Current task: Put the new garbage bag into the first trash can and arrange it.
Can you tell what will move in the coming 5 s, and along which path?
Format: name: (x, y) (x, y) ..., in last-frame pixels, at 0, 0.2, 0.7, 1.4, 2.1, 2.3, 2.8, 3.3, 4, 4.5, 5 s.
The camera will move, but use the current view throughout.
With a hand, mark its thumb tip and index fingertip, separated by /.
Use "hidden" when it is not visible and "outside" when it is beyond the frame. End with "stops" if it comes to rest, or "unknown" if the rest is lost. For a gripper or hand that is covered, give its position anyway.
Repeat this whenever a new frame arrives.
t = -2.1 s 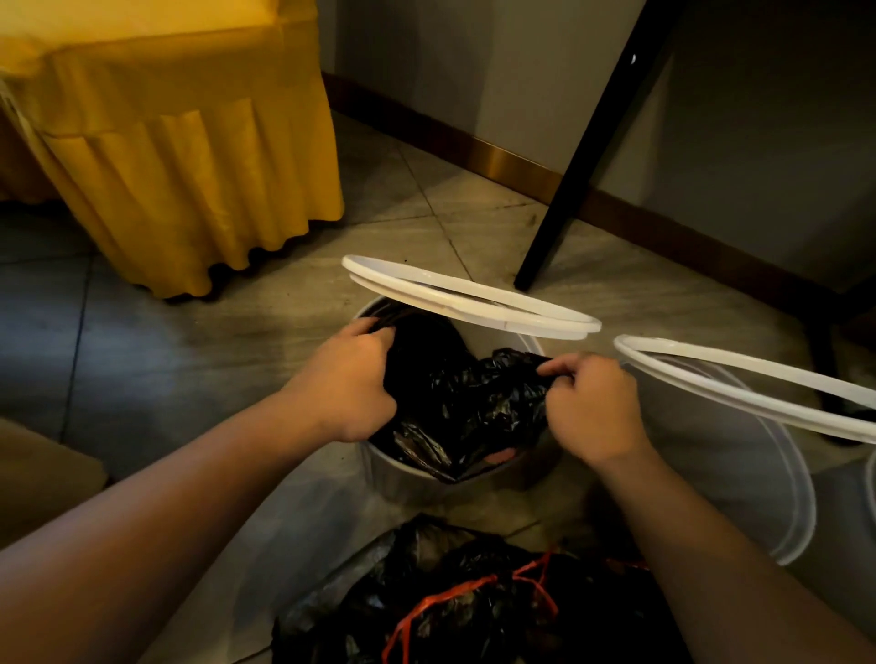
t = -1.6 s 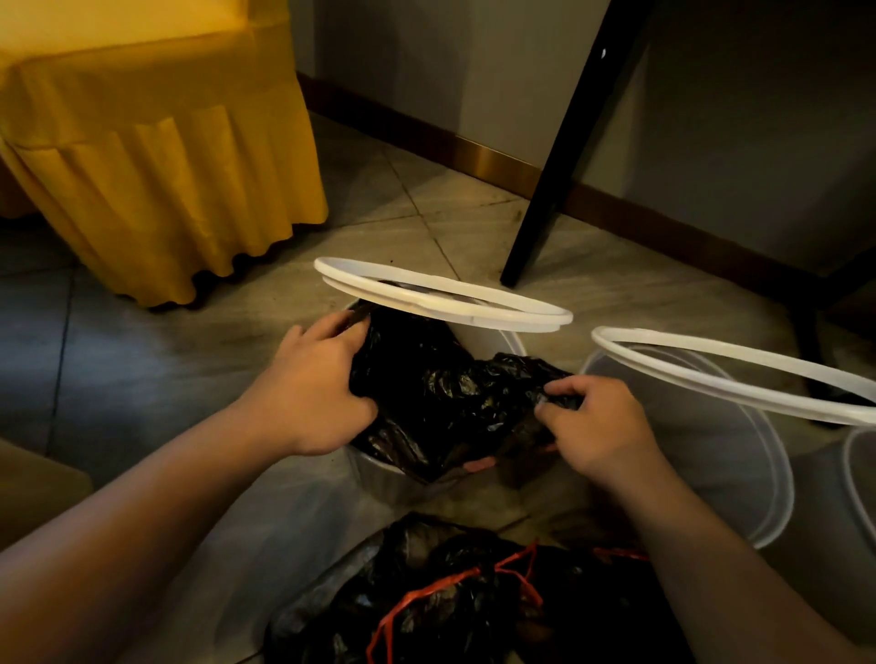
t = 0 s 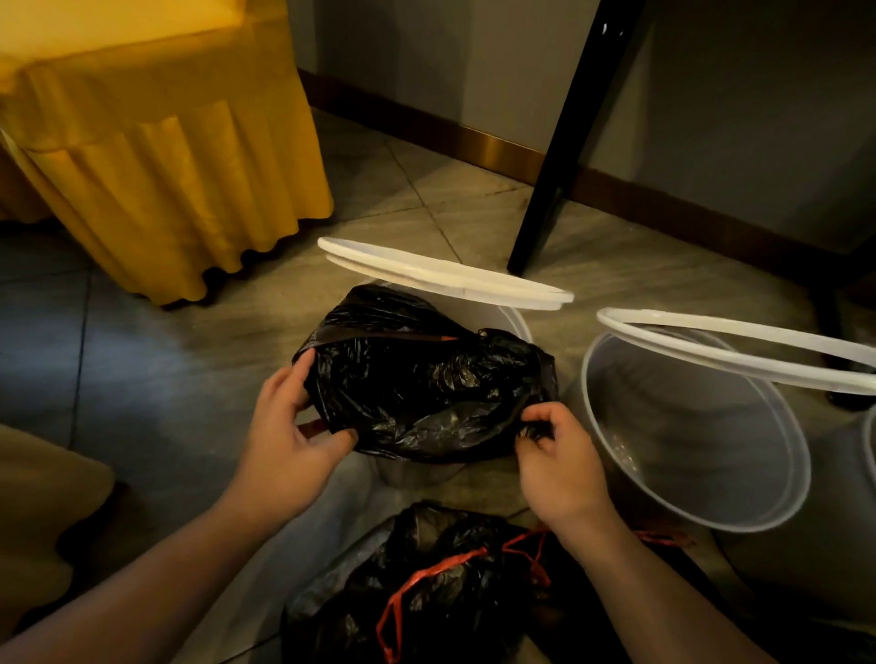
black garbage bag: (424, 381) (425, 379) (415, 418) (421, 418) (424, 415) (419, 409) (415, 399) (404, 394) (409, 390) (406, 389) (397, 391)
translucent round trash can: (427, 418) (427, 418) (419, 411) (422, 414) (428, 421) (424, 422) (422, 416) (411, 405) (414, 406) (413, 406) (406, 407)
left hand: (354, 431)/(322, 350) (329, 407)/(328, 350) (333, 391)/(331, 367) (333, 350)/(331, 360) (357, 327)/(366, 319) (341, 323)/(363, 313) (356, 304)/(374, 296) (368, 295)/(391, 281) (371, 298)/(376, 302) (373, 305)/(378, 325) (301, 358)/(313, 356)
right hand: (516, 442)/(516, 413) (513, 438)/(514, 398) (514, 463)/(515, 423) (520, 456)/(519, 442) (546, 363)/(538, 357) (536, 362)/(521, 344) (503, 320)/(499, 335) (478, 295)/(487, 319) (483, 310)/(455, 310) (470, 309)/(453, 314) (519, 388)/(519, 377)

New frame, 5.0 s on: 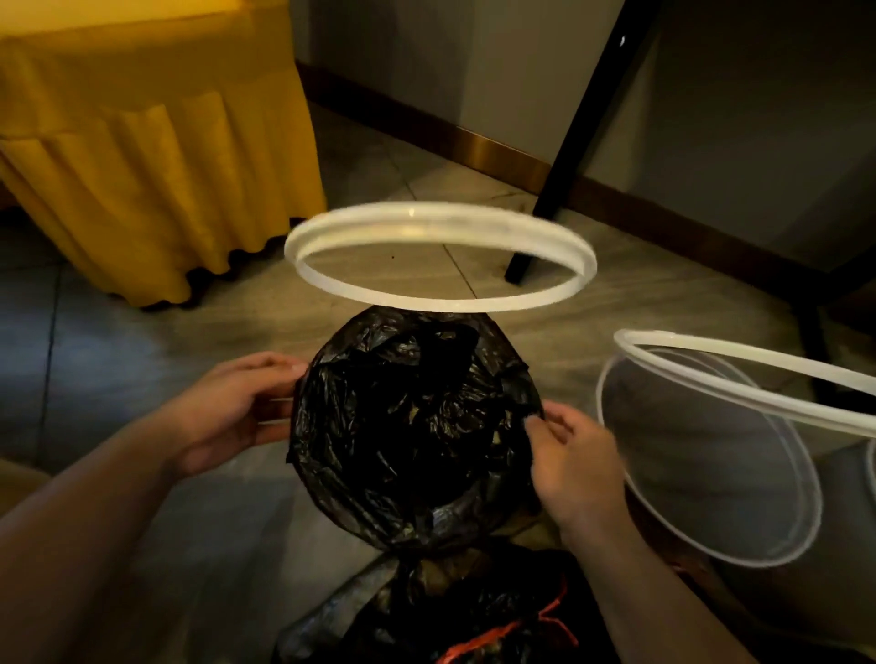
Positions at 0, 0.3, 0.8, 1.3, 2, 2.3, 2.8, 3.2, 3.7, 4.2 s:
black garbage bag: (415, 424) (420, 437) (423, 444) (427, 451) (459, 442) (459, 442) (459, 442) (459, 442) (399, 407) (430, 375)
translucent round trash can: (418, 435) (423, 443) (420, 448) (424, 450) (437, 419) stops
white trash can retaining ring: (441, 256) (441, 256) (441, 256) (441, 256) (441, 256) (432, 348) (435, 399) (438, 399) (440, 408) (440, 408)
left hand: (302, 378)/(314, 375) (298, 388)/(307, 378) (285, 397)/(302, 392) (311, 395)/(323, 381) (268, 311)/(309, 338) (306, 276)/(320, 279) (366, 379)/(339, 316) (369, 390)/(331, 317) (342, 385)/(359, 325) (353, 375)/(352, 315)
right hand: (532, 413)/(531, 400) (545, 415)/(522, 413) (534, 470)/(523, 455) (520, 479)/(515, 444) (602, 413)/(606, 369) (524, 354)/(510, 364) (487, 447)/(524, 380) (484, 451)/(514, 385) (407, 408)/(427, 385) (419, 439)/(419, 424)

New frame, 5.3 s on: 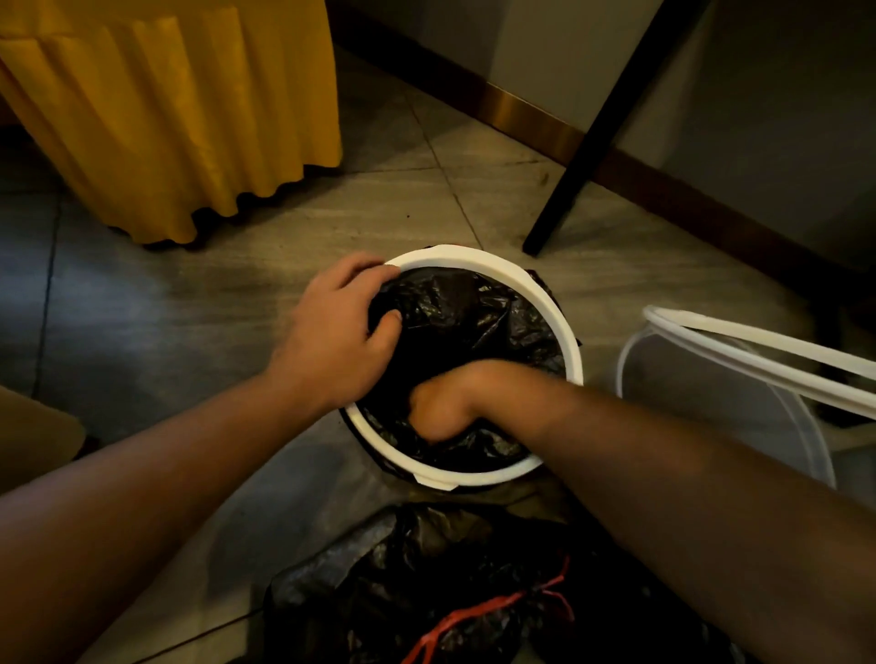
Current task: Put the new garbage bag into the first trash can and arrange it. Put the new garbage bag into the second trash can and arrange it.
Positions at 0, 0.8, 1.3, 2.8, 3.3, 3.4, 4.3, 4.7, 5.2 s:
black garbage bag: (458, 342) (458, 360) (462, 338) hidden hidden hidden outside stops
left hand: (394, 310)/(394, 269) (399, 407)/(429, 361) (419, 414)/(443, 375) outside outside (851, 430)/(822, 412) outside outside outside
right hand: (416, 428)/(417, 425) (490, 438)/(490, 418) (487, 418)/(475, 414) outside outside outside unknown

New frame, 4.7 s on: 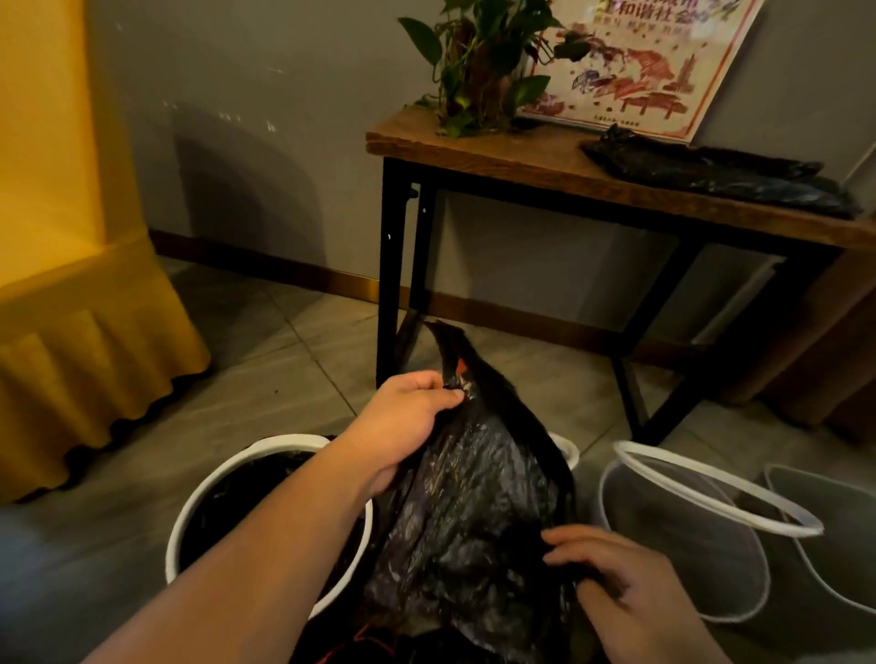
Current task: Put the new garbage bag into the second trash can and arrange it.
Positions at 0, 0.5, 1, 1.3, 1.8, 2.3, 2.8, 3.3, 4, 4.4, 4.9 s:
black garbage bag: (479, 513) (493, 550) (521, 494) (557, 580) (534, 520) (529, 514) (525, 515) (498, 477) (531, 428) (537, 495) (521, 545)
left hand: (462, 390)/(470, 408) (513, 465)/(520, 490) (406, 439)/(387, 441) (471, 442)/(461, 425) (447, 400)/(437, 383) (408, 382)/(428, 375) (383, 388)/(417, 342) (352, 388)/(369, 415) (404, 404)/(404, 365) (404, 462)/(425, 427) (403, 463)/(416, 466)
right hand: (586, 580)/(545, 562) (501, 448)/(495, 443) (579, 371)/(559, 377) (519, 438)/(509, 422) (579, 371)/(566, 369) (583, 398)/(572, 385) (571, 427)/(561, 408) (662, 418)/(636, 375) (690, 394)/(687, 381) (642, 514)/(637, 464) (654, 596)/(632, 592)

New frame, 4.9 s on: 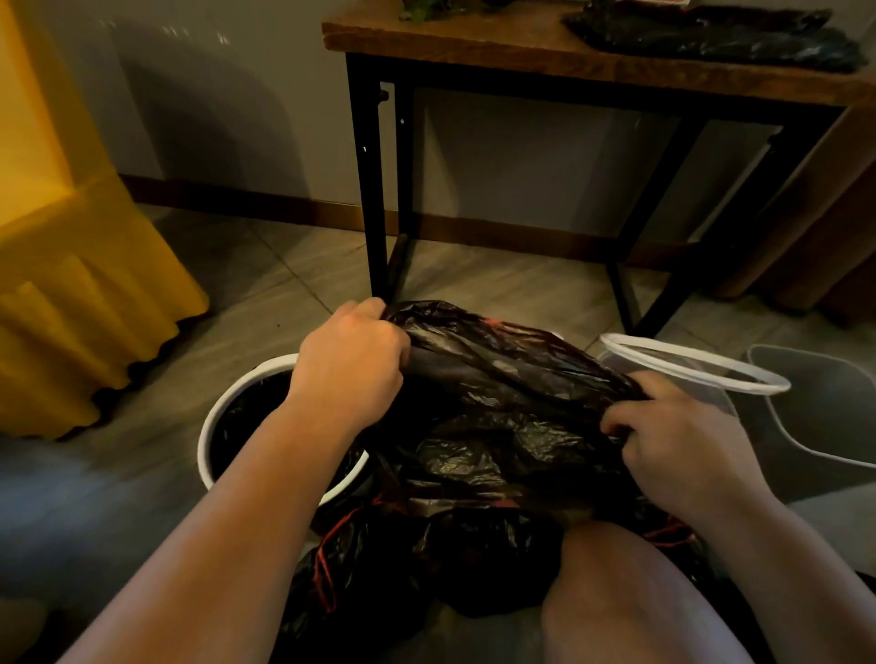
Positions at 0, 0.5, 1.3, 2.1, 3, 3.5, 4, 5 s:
black garbage bag: (504, 411) (512, 411) (506, 414) (507, 429) (509, 445) (499, 458) (500, 454) (500, 429)
left hand: (393, 354)/(405, 356) (403, 378)/(413, 370) (398, 367)/(411, 347) (402, 383)/(399, 372) (387, 447)/(424, 425) (374, 459)/(377, 422) (383, 433)/(385, 434) (375, 448)/(413, 420)
right hand: (623, 441)/(604, 440) (629, 415)/(623, 407) (626, 417)/(613, 397) (624, 424)/(618, 410) (617, 443)/(606, 427) (606, 446)/(598, 446) (616, 451)/(609, 441) (621, 449)/(606, 424)

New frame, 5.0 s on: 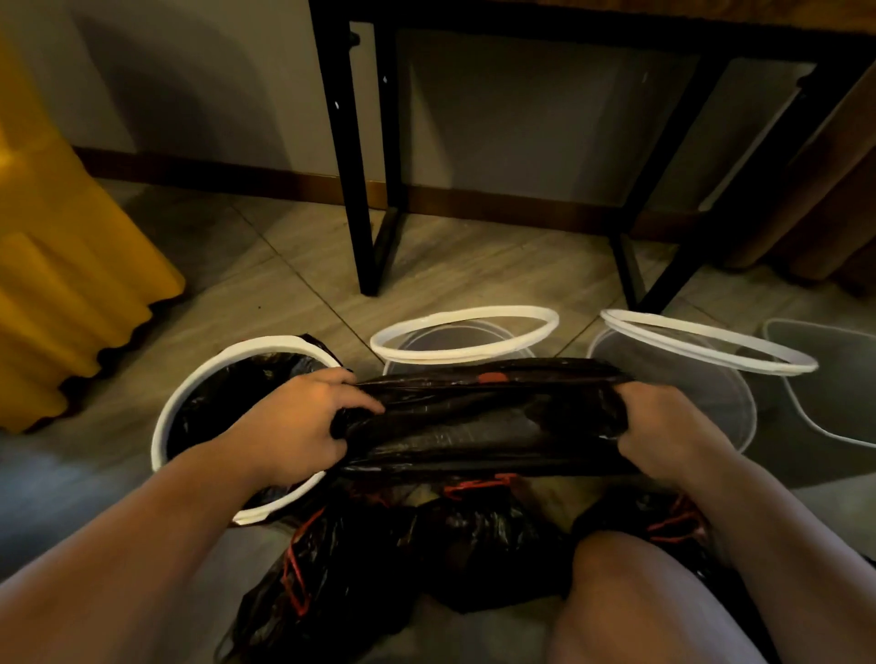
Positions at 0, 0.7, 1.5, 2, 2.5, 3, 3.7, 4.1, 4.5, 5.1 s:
black garbage bag: (486, 418) (478, 420) (463, 405) (483, 403) (479, 394) (479, 402) (473, 400) (464, 400) stops
left hand: (342, 442)/(387, 409) (459, 399)/(456, 358) (449, 399)/(447, 394) (483, 411)/(477, 396) (446, 389)/(448, 376) (460, 405)/(459, 370) (408, 403)/(428, 396) (409, 429)/(422, 390) (399, 439)/(402, 410) (405, 479)/(390, 414)
right hand: (622, 438)/(606, 411) (495, 397)/(480, 371) (489, 398)/(473, 387) (503, 362)/(489, 368) (515, 383)/(500, 377) (512, 374)/(495, 363) (549, 392)/(535, 387) (550, 405)/(547, 397) (553, 425)/(549, 410) (555, 436)/(547, 439)

